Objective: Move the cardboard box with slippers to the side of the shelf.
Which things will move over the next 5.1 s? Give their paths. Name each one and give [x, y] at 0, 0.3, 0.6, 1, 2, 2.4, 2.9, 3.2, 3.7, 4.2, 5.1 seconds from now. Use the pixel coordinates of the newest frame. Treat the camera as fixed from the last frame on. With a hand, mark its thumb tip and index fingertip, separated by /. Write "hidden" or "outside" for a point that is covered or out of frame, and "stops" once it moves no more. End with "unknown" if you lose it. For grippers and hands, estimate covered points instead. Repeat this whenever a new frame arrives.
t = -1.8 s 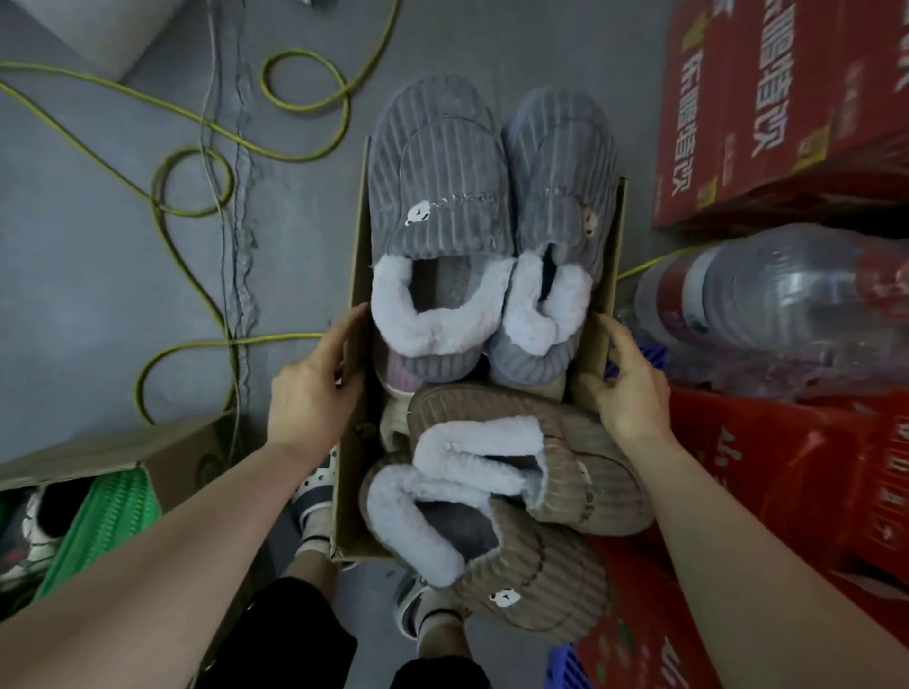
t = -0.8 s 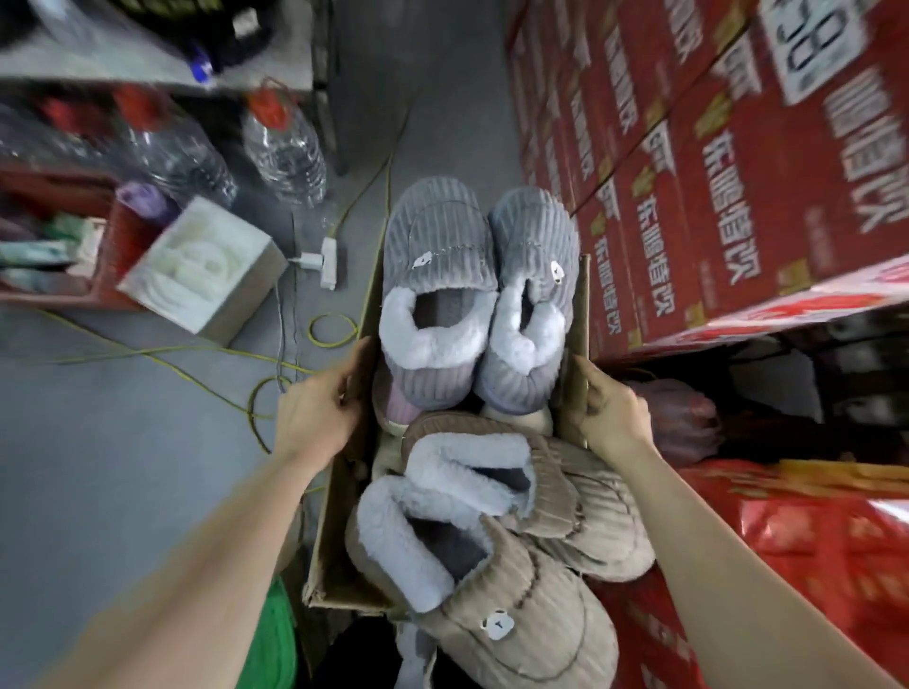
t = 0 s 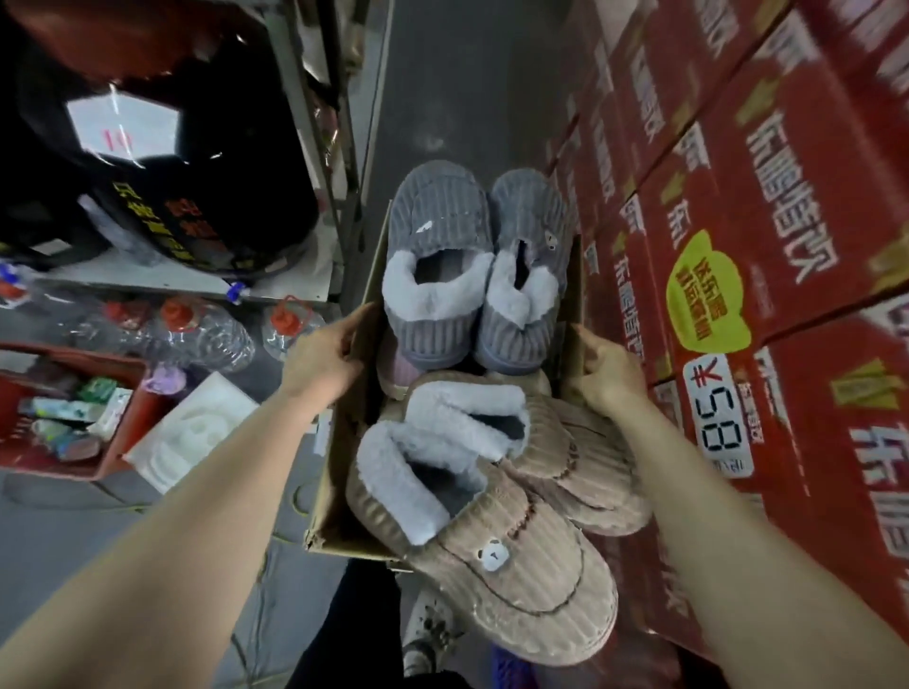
cardboard box of fuzzy slippers: [463, 386] [473, 278] [480, 186] [486, 85] outside outside outside outside outside outside outside
left hand: [357, 358]/[371, 298] [379, 219]/[391, 170] [398, 121]/[407, 77] [417, 13]/outside outside outside outside outside outside outside outside
right hand: [561, 372]/[567, 322] [568, 251]/[574, 209] [576, 160]/[574, 116] [573, 44]/[567, 12] outside outside outside outside outside outside outside

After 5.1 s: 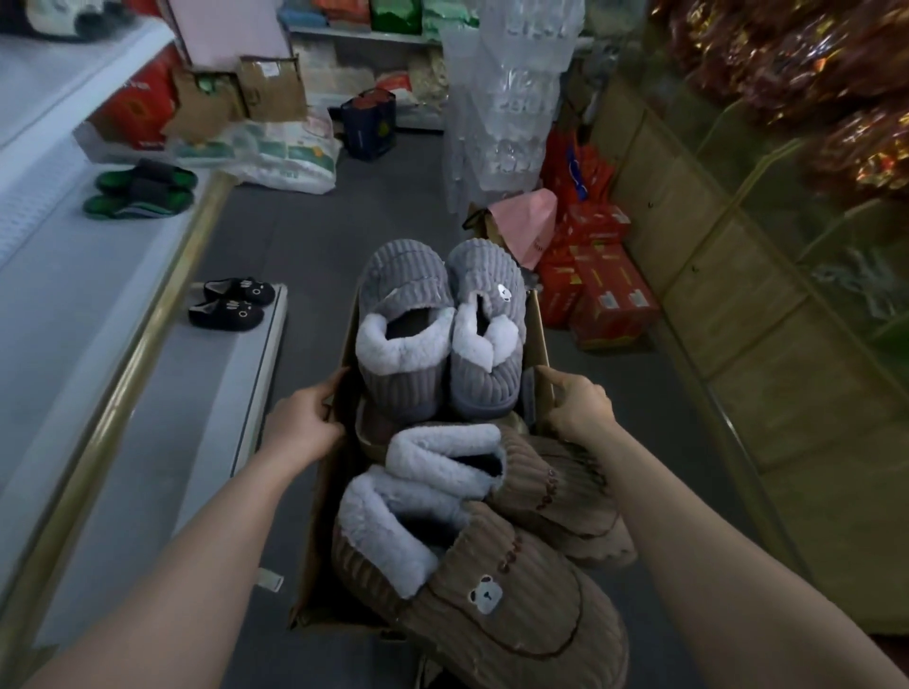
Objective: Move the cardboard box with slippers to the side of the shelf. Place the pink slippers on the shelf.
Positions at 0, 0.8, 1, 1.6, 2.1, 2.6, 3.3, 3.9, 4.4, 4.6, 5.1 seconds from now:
cardboard box of fuzzy slippers: [440, 438] [468, 261] [475, 248] [481, 250] [483, 249] [475, 260] [475, 260] [475, 260] [475, 260] hidden hidden
left hand: [348, 417]/[353, 367] [407, 226]/[411, 205] [419, 211]/[421, 188] [431, 220]/[431, 199] [434, 225]/[432, 198] [434, 173]/[426, 156] [434, 125]/[427, 95] [385, 271]/[351, 226] outside unknown
right hand: [549, 412]/[539, 366] [536, 234]/[534, 210] [534, 224]/[533, 200] [525, 219]/[525, 204] [527, 223]/[525, 207] [524, 163]/[520, 152] [465, 120]/[453, 106] [411, 249]/[397, 236] outside unknown

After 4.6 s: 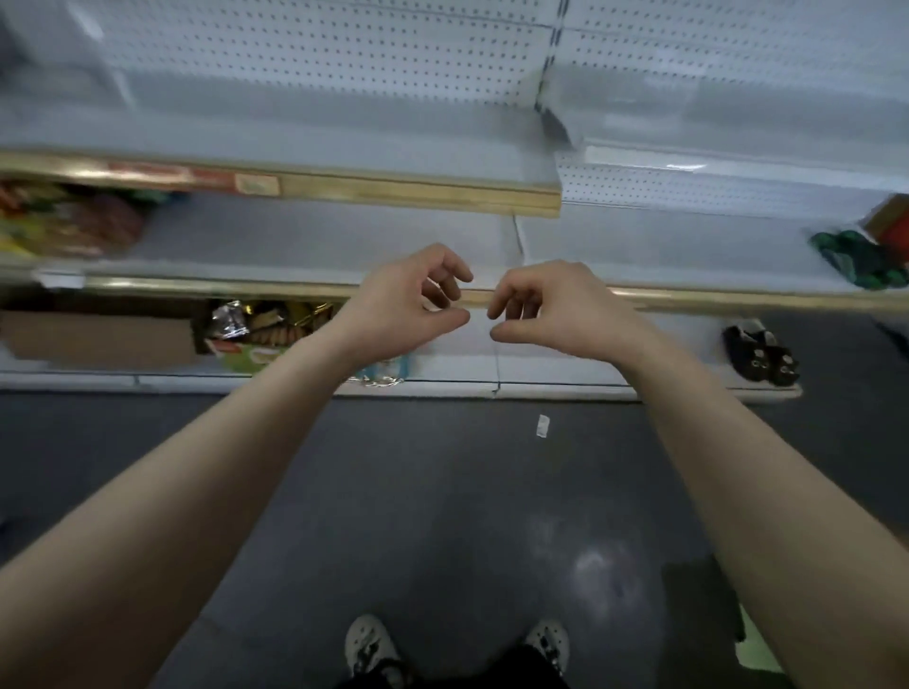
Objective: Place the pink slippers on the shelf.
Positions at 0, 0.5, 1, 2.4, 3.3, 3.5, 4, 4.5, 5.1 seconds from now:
left hand: [467, 317]/[467, 283] [152, 364]/[138, 332] outside outside outside outside outside outside outside
right hand: [493, 337]/[494, 321] [199, 377]/[191, 353] outside outside outside outside outside outside outside

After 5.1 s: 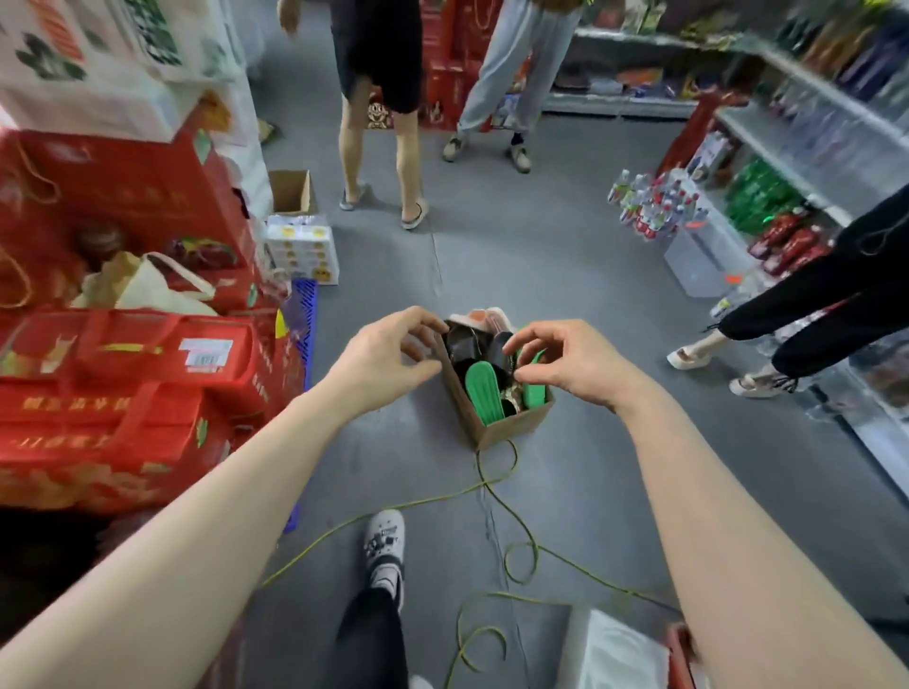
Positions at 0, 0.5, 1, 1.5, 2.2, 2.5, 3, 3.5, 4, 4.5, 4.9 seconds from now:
cardboard box of pink, black and green slides: [491, 381] [491, 381] [491, 381] [491, 381] [478, 374] [476, 378] [473, 378] [478, 377] [499, 356] [534, 347] [539, 375]
left hand: [435, 369]/[444, 337] [469, 232]/[479, 213] [463, 291]/[469, 270] [461, 367]/[461, 351] [440, 376]/[444, 350] [438, 369]/[444, 341] [443, 365]/[449, 336] [441, 357]/[454, 331] [460, 318]/[480, 295] [505, 274]/[544, 257] [545, 283]/[592, 286]
right hand: [519, 379]/[508, 358] [536, 247]/[531, 232] [521, 294]/[517, 283] [518, 336]/[519, 331] [524, 340]/[523, 349] [519, 354]/[516, 348] [513, 358]/[508, 340] [525, 357]/[517, 345] [554, 339]/[551, 322] [594, 349]/[606, 329] [590, 394]/[624, 379]

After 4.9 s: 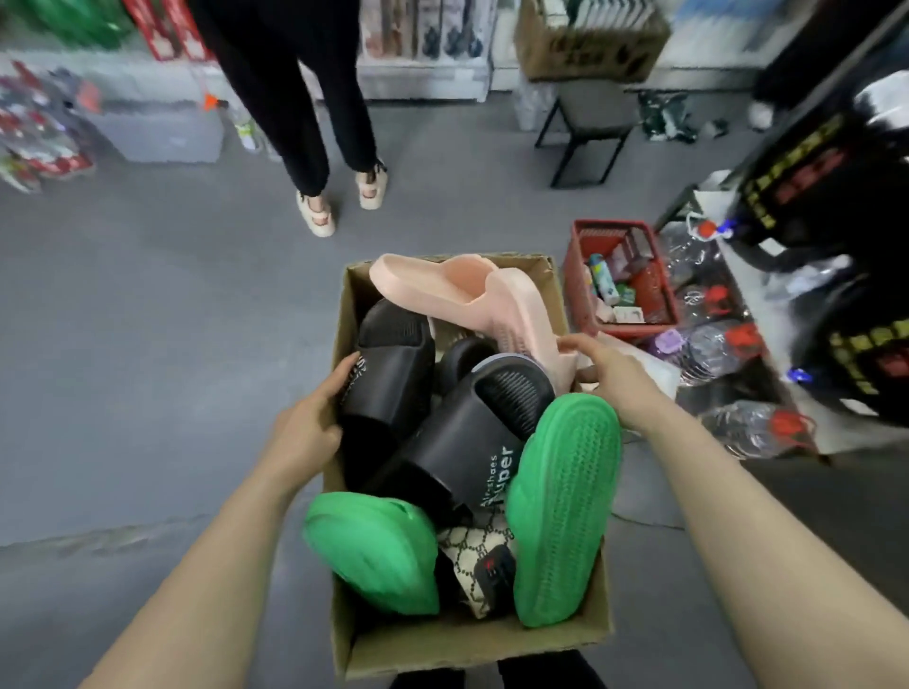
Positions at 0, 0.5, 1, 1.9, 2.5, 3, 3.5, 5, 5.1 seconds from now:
cardboard box of pink, black and green slides: [462, 448] [745, 519] outside [700, 591] [702, 583] [694, 582] [788, 633] outside outside
left hand: [329, 432]/[359, 353] [610, 422]/[676, 369] [805, 479]/[899, 469] [677, 526]/[721, 531] unknown
right hand: [565, 407]/[550, 356] [887, 539]/[896, 484] outside [743, 672]/[754, 654] [756, 640]/[757, 627] [746, 634]/[754, 622] outside/[881, 688] outside outside

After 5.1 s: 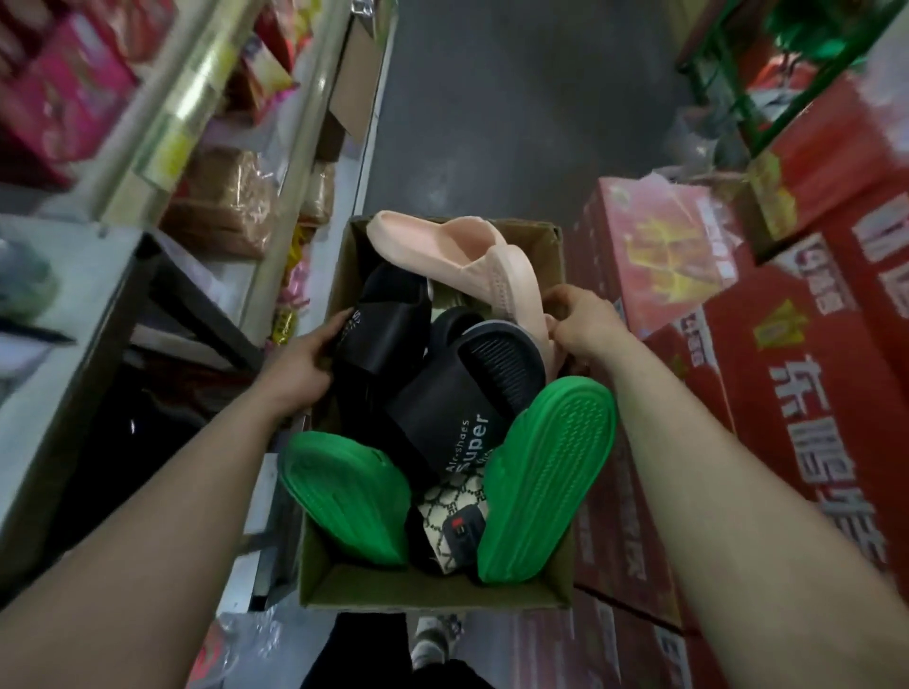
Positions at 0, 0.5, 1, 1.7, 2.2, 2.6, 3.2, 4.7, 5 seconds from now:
cardboard box of pink, black and green slides: [446, 401] [460, 203] [473, 59] outside outside outside outside outside outside
left hand: [337, 372]/[355, 305] [370, 174]/[394, 113] [401, 29]/outside outside outside outside outside outside outside
right hand: [538, 315]/[535, 301] [539, 135]/[540, 129] outside outside outside outside outside outside outside

